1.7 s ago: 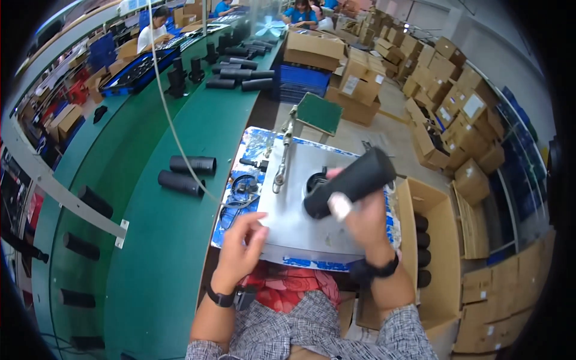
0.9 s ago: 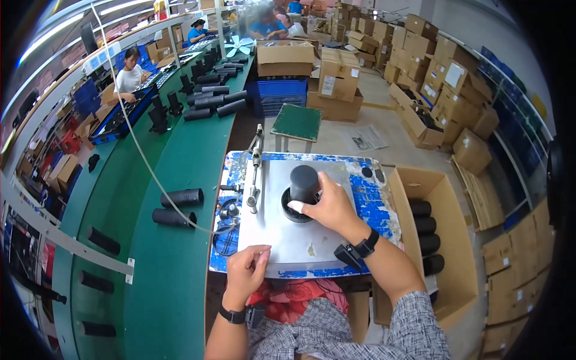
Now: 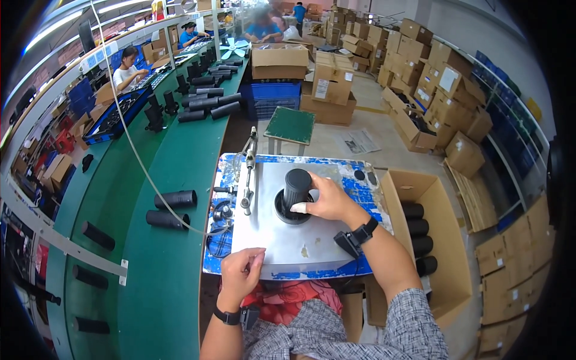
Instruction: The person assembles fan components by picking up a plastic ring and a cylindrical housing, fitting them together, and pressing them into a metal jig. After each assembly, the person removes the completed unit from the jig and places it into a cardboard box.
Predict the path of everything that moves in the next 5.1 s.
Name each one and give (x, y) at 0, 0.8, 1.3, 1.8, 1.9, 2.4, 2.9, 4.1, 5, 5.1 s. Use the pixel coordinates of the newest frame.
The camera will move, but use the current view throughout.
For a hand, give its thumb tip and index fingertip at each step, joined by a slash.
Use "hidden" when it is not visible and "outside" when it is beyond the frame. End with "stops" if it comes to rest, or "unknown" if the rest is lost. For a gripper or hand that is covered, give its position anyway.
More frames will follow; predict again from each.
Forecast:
black cylindrical housing: (297, 187) (298, 187) (299, 187) (353, 249) (281, 301) (236, 298) (99, 192) (157, 182) stops
black plastic spoked ring: (292, 208) (292, 208) (292, 208) (277, 243) (256, 272) (214, 275) (113, 202) (176, 190) stops
black cylindrical housing: (98, 236) (98, 236) (98, 236) (98, 236) (98, 236) (98, 236) (98, 236) (151, 247) (166, 240) (166, 240)
left hand: (261, 255)/(261, 251) (222, 191)/(223, 186) (205, 227)/(198, 206) (227, 314)/(216, 305) (256, 326)/(243, 320) (243, 327)/(235, 324) (115, 190)/(105, 184) (121, 232)/(127, 233) (200, 288)/(186, 278) (202, 289)/(187, 278)
right hand: (294, 209)/(297, 180) (291, 206)/(303, 184) (292, 205)/(304, 183) (300, 298)/(310, 236) (267, 313)/(265, 299) (232, 311)/(226, 307) (254, 278)/(251, 267) (428, 239)/(428, 235) (415, 270)/(429, 261) (417, 271)/(434, 258)

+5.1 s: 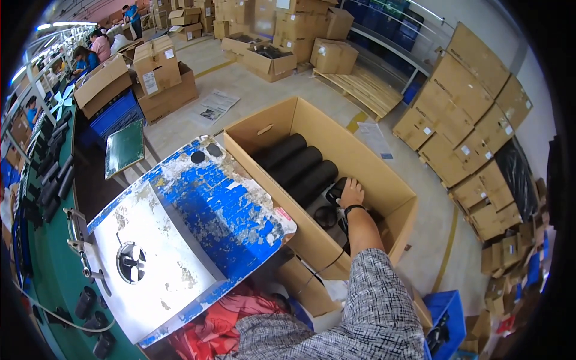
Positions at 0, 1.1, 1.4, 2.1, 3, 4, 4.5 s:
bunch of black plastic rings: (336, 193) (331, 199) (330, 196) (333, 196) (332, 199) (337, 180) (212, 216)
left hand: outside (169, 351)/(161, 344) (176, 350)/(167, 345) (177, 338)/(166, 331) (183, 342)/(174, 336) (186, 347)/(179, 343) (188, 347)/(184, 344)
right hand: (339, 200)/(350, 177) (341, 194)/(339, 185) (332, 199)/(339, 187) (329, 202)/(329, 195) (330, 199)/(328, 199) (342, 178)/(339, 173) (220, 211)/(211, 206)

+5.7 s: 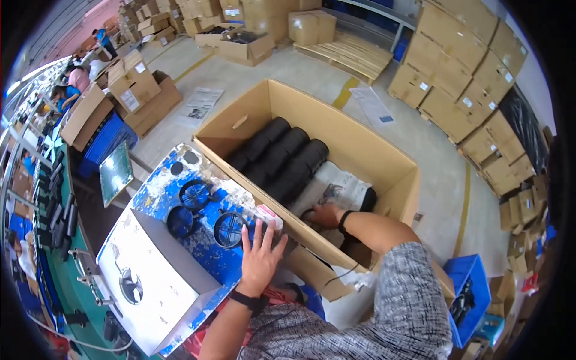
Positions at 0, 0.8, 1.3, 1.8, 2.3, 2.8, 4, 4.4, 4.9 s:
black plastic grille rings: (311, 218) (220, 241) (225, 246) stops
small bunch of black plastic rings: hidden hidden hidden hidden hidden hidden (232, 197) (222, 202) (222, 202)
left hand: (280, 255)/(286, 235) (243, 307)/(245, 301) (222, 343)/(225, 339) (224, 349)/(223, 347) (222, 345)/(223, 342) (222, 346)/(223, 344) (221, 353)/(220, 349) outside outside/(121, 357)
right hand: (322, 229)/(315, 218) (239, 216)/(233, 202) (284, 204)/(259, 191) (271, 209)/(253, 198) (278, 216)/(262, 203) (282, 211)/(275, 202) (249, 181)/(234, 169) (267, 259)/(260, 246) (257, 245)/(255, 237)

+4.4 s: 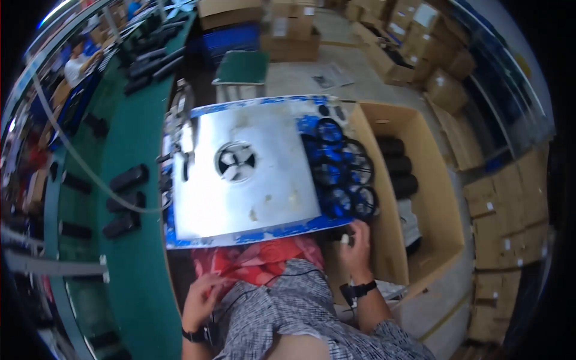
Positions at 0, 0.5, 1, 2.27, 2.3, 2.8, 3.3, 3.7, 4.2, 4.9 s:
black cylindrical housing: (76, 231) (76, 231) (76, 231) (88, 156) (95, 153) (125, 154) stops
black cylindrical housing: (84, 257) (84, 257) (84, 257) (84, 257) (84, 257) (84, 257) (87, 247) (115, 262) (120, 239) (127, 240)
black plastic spoked ring: hidden hidden hidden hidden hidden hidden hidden hidden (369, 189) (244, 214)
left hand: (223, 284)/(226, 277) (121, 224)/(125, 211) (87, 177)/(74, 163) (86, 159)/(85, 158) (91, 155)/(91, 154) (110, 170)/(110, 164) (92, 239)/(89, 233) (92, 261)/(92, 258) (106, 241)/(109, 240) (241, 226)/(231, 201)
right hand: (352, 233)/(357, 220) (348, 218)/(352, 211) (324, 220)/(335, 209) (332, 222)/(337, 209) (331, 222)/(336, 209) (330, 218)/(336, 205) (326, 222)/(331, 216) (311, 221)/(313, 220) (360, 211)/(365, 203) (245, 252)/(240, 247)

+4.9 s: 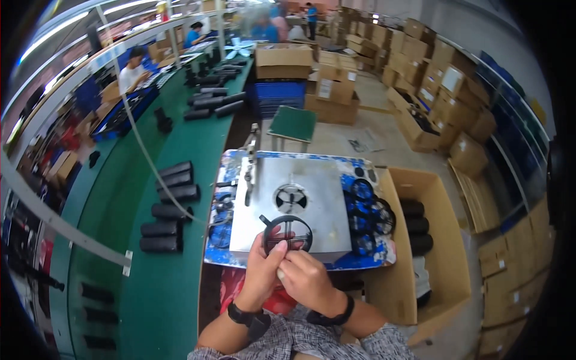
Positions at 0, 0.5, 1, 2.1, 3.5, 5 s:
black cylindrical housing: (97, 292) (97, 292) (97, 292) (97, 292) (97, 292) (309, 172)
black plastic spoked ring: (288, 236) (274, 218) (290, 195) (286, 197) (296, 195) (287, 198)
left hand: (283, 246)/(275, 227) (273, 221)/(265, 204) (284, 197)/(274, 187) (207, 176)/(217, 185) (262, 222)/(268, 213) (264, 243)/(263, 231)
right hand: (285, 265)/(283, 259) (284, 222)/(289, 200) (294, 201)/(306, 187) (281, 217)/(297, 181) (307, 189)/(311, 178) (306, 173)/(311, 163)

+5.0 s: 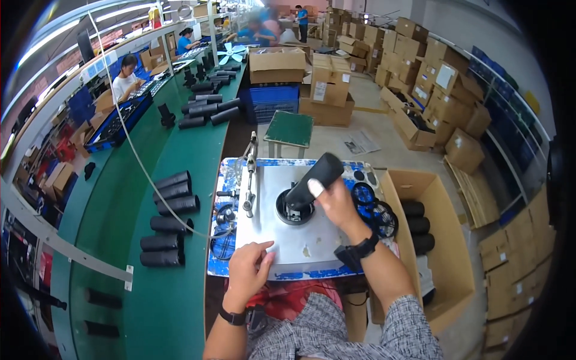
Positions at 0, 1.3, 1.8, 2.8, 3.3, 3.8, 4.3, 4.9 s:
black cylindrical housing: (314, 182) (295, 190) (297, 190) (448, 90) (264, 300) (277, 266) (271, 274) (251, 290)
black plastic spoked ring: (294, 207) (294, 207) (294, 207) (392, 103) (243, 279) (241, 286) (232, 292) (218, 293)
right hand: (311, 182)/(315, 172) (289, 208)/(300, 180) (291, 212)/(298, 186) (442, 125)/(431, 68) (259, 310)/(252, 307) (258, 289)/(259, 265) (246, 299)/(248, 269) (227, 305)/(227, 272)

